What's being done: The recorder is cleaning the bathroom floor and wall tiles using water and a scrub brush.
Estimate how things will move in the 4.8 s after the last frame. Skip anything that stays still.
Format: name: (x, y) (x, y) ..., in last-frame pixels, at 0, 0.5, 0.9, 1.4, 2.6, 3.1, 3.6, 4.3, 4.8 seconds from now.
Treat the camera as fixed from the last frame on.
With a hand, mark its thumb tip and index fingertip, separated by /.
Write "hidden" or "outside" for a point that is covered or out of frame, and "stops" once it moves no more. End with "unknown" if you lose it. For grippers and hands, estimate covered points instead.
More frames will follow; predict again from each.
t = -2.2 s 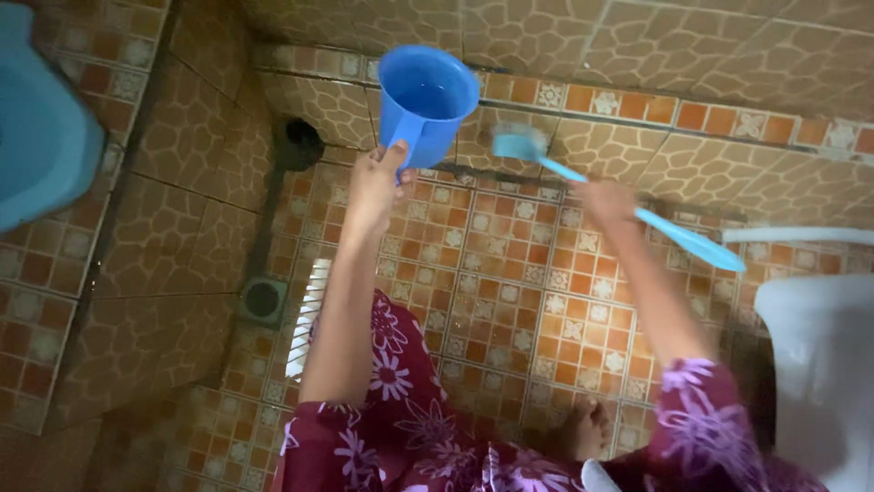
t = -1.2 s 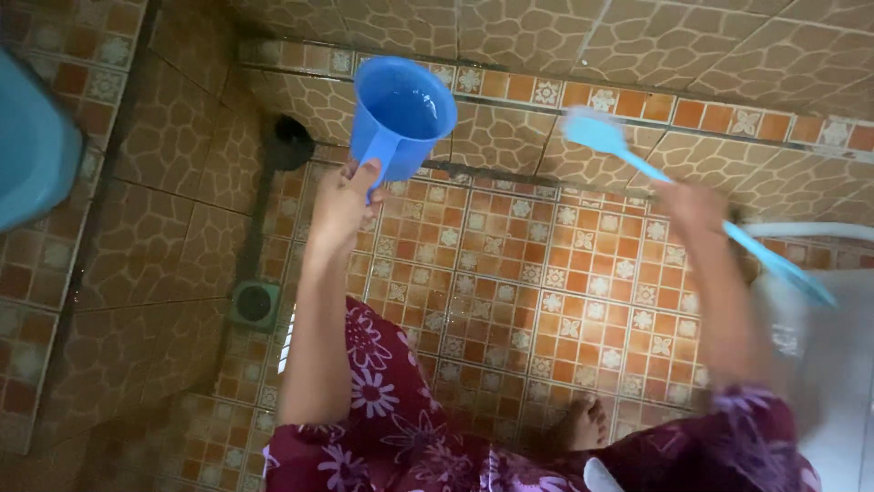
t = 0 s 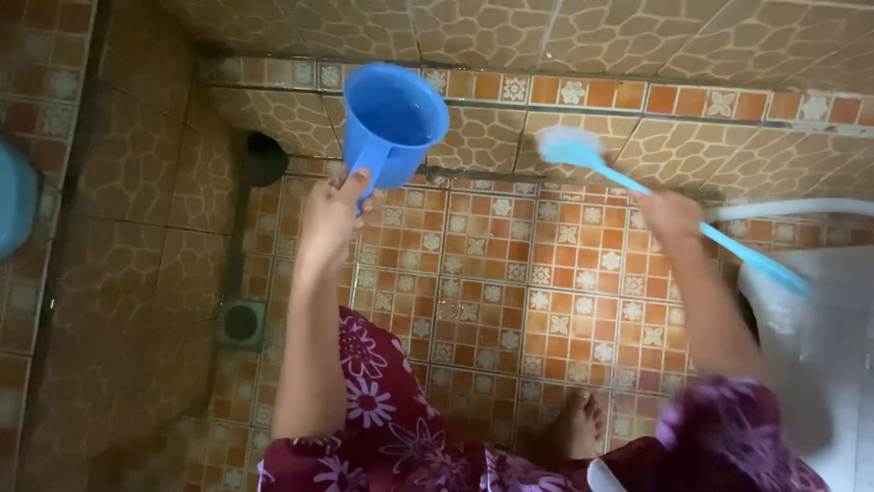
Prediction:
blue plastic water dipper: (391, 126) (373, 121) (349, 134) (327, 143) (318, 143) (335, 136) (378, 128) (464, 85) (495, 71)
light blue long-handled scrub brush: (665, 205) (567, 188) (534, 178) (602, 203) (625, 230) (600, 215) (563, 174) (532, 189) (571, 216)
left hand: (364, 169)/(370, 184) (349, 168)/(355, 183) (329, 173)/(332, 186) (306, 186)/(310, 201) (298, 190)/(302, 205) (310, 178)/(317, 193) (352, 172)/(355, 188) (463, 114)/(446, 126) (447, 50)/(452, 71)
right hand: (622, 190)/(636, 202) (532, 185)/(549, 196) (514, 168)/(527, 189) (561, 191)/(580, 203) (586, 216)/(604, 230) (571, 199)/(585, 214) (555, 168)/(565, 189) (533, 191)/(533, 199) (571, 209)/(559, 221)

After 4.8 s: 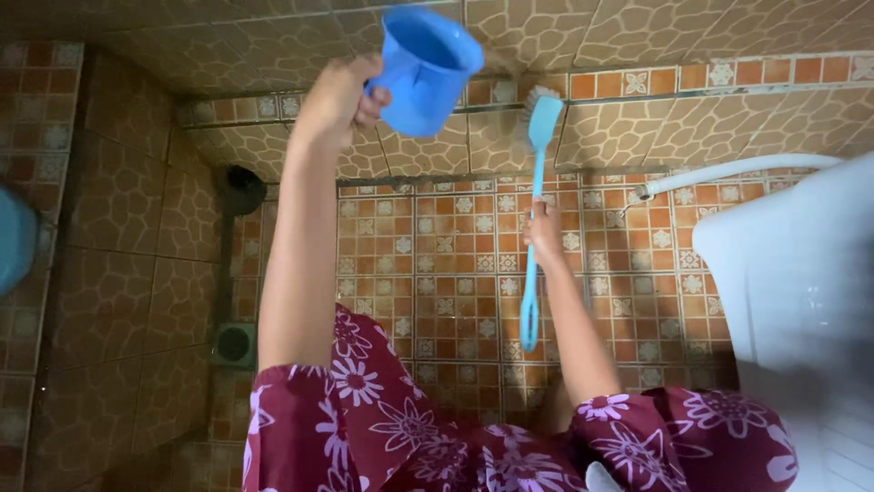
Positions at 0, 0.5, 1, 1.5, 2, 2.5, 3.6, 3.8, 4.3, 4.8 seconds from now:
blue plastic water dipper: (423, 71) (398, 157) (387, 139) (400, 145) (430, 155) (447, 158) (426, 165) (429, 166) (395, 139) (314, 145)
light blue long-handled scrub brush: (537, 205) (587, 188) (539, 193) (540, 211) (612, 235) (522, 236) (582, 229) (554, 257) (517, 242) (560, 238)
left hand: (378, 59)/(386, 76) (371, 163)/(371, 171) (362, 157)/(364, 168) (376, 160)/(377, 174) (402, 169)/(404, 186) (414, 177)/(416, 195) (396, 189)/(400, 204) (407, 193)/(407, 216) (393, 177)/(385, 188) (313, 175)/(323, 190)
right hand: (536, 198)/(527, 211) (586, 180)/(577, 188) (536, 185)/(535, 191) (543, 202)/(549, 199) (614, 215)/(606, 226) (532, 217)/(525, 228) (585, 209)/(580, 223) (558, 239)/(555, 245) (505, 229)/(510, 235) (565, 253)/(564, 239)

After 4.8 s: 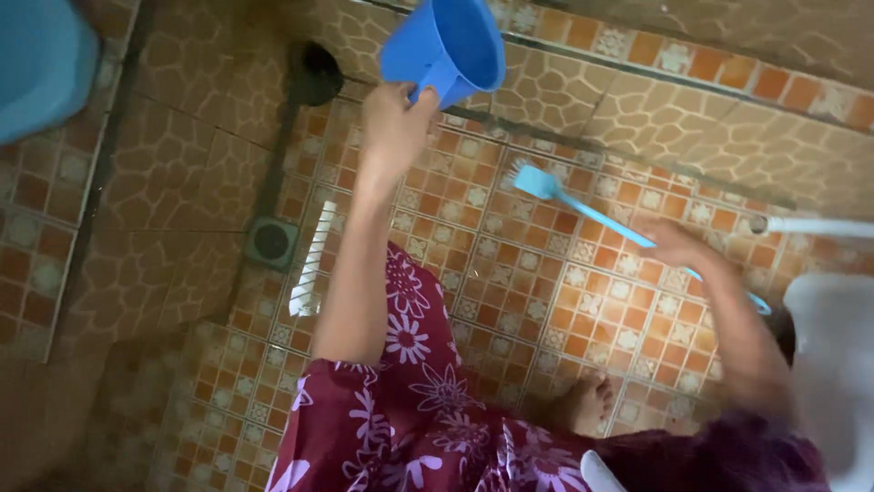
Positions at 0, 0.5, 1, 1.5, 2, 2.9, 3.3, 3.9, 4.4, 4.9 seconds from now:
blue plastic water dipper: (444, 49) (399, 61) (375, 68) (337, 52) (322, 52) (349, 77) (372, 86) (446, 69) (390, 15) (387, 19)
light blue long-handled scrub brush: (632, 235) (649, 238) (606, 184) (522, 128) (440, 109) (483, 197) (448, 147) (477, 161) (452, 148) (420, 142)
left hand: (431, 88)/(433, 110) (381, 91)/(388, 116) (355, 94)/(360, 124) (324, 95)/(334, 121) (319, 95)/(324, 119) (353, 119)/(343, 129) (371, 124)/(359, 136) (432, 116)/(419, 134) (407, 39)/(406, 57) (353, 47)/(368, 74)
right hand: (632, 252)/(636, 237) (752, 309)/(747, 300) (674, 239)/(668, 205) (586, 152)/(592, 149) (492, 134)/(487, 117) (550, 238)/(532, 207) (490, 176)/(479, 153) (533, 192)/(538, 203) (503, 187)/(515, 194) (459, 186)/(470, 182)

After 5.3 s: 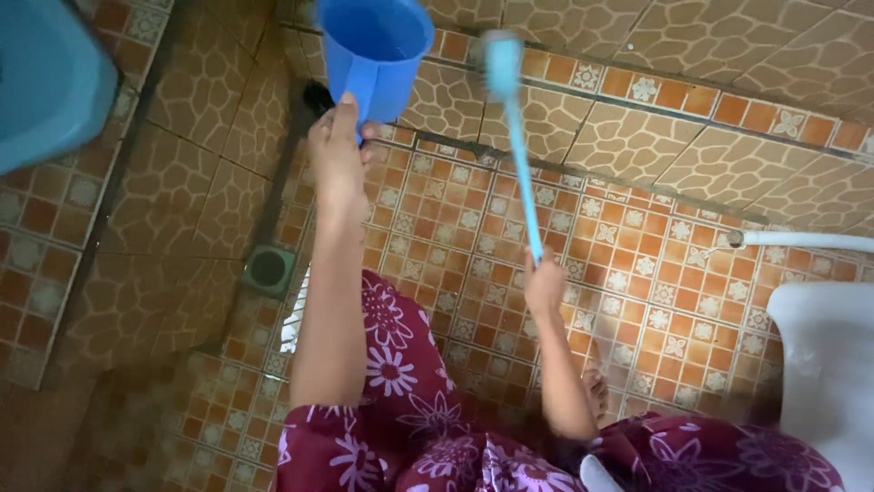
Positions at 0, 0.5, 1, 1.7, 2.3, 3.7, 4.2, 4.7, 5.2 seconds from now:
blue plastic water dipper: (373, 55) (407, 68) (433, 76) outside hidden hidden hidden hidden hidden
light blue long-handled scrub brush: (520, 157) (469, 166) (512, 170) (824, 303) outside outside outside outside outside
left hand: (347, 94)/(364, 114) (368, 105)/(375, 133) (406, 136)/(413, 163) (857, 163)/(760, 265) unknown
right hand: (526, 248)/(536, 255) (500, 254)/(497, 265) (522, 264)/(528, 273) (775, 345)/(782, 382) outside outside outside outside outside

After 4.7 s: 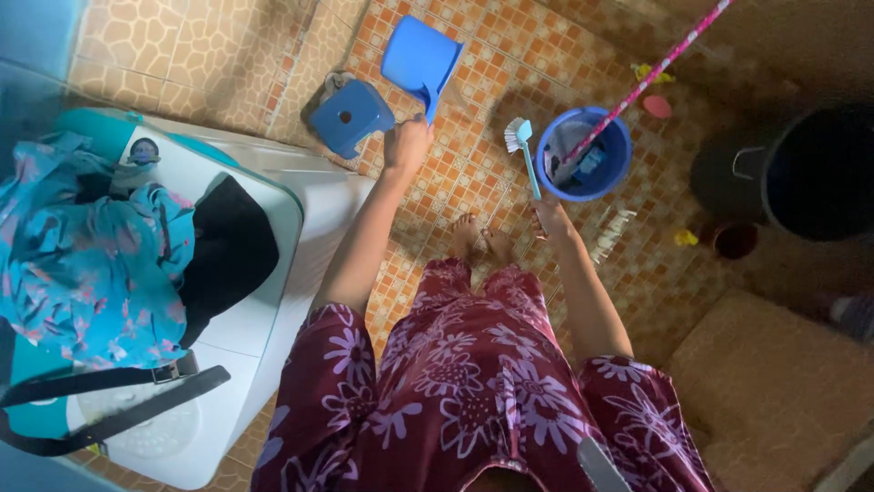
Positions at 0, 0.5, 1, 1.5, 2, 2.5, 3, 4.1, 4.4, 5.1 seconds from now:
blue plastic water dipper: (422, 61) (471, 109) (577, 209) (668, 289) (766, 344) outside outside outside outside outside
light blue long-handled scrub brush: (530, 167) (543, 218) (584, 308) (637, 372) (657, 385) (697, 400) (717, 427) (710, 436) (737, 440) (759, 369)
left hand: (434, 123)/(421, 127) (469, 164)/(459, 164) (549, 230)/(538, 239) (639, 289)/(627, 295) (735, 346)/(729, 345) (825, 417)/(828, 414) (873, 452)/(862, 438) (853, 474)/(833, 463) outside (834, 373)/(812, 374)
right hand: (530, 199)/(534, 210) (545, 256)/(543, 265) (572, 333)/(565, 345) (615, 384)/(604, 392) (634, 390)/(624, 393) (664, 402)/(658, 404) (687, 427)/(677, 428) (683, 441)/(677, 437) (707, 453)/(696, 450) (737, 400)/(725, 405)

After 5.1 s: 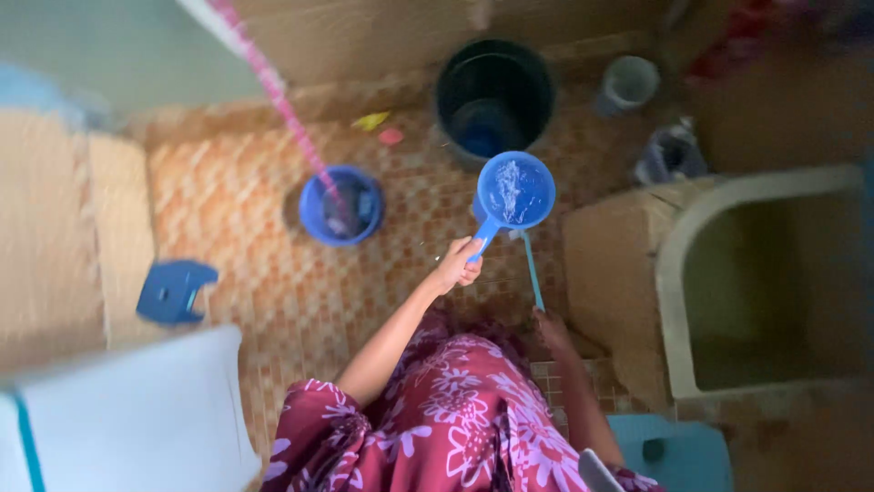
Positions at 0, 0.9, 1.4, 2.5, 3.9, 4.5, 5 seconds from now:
blue plastic water dipper: (513, 194) (257, 255) (210, 269) (113, 228) (152, 264) (155, 277) (174, 277)
light blue long-handled scrub brush: (531, 269) (336, 226) (259, 217) (152, 187) (189, 188) (193, 189) (197, 186)
left hand: (480, 240)/(476, 251) (269, 304)/(288, 310) (231, 301)/(247, 301) (111, 256)/(130, 263) (158, 283)/(172, 286) (166, 294)/(177, 298) (128, 268)/(127, 264)
right hand: (534, 307)/(534, 318) (372, 238)/(382, 243) (291, 222)/(301, 229) (178, 202)/(178, 200) (224, 200)/(213, 189) (229, 199)/(221, 190) (232, 197)/(229, 188)

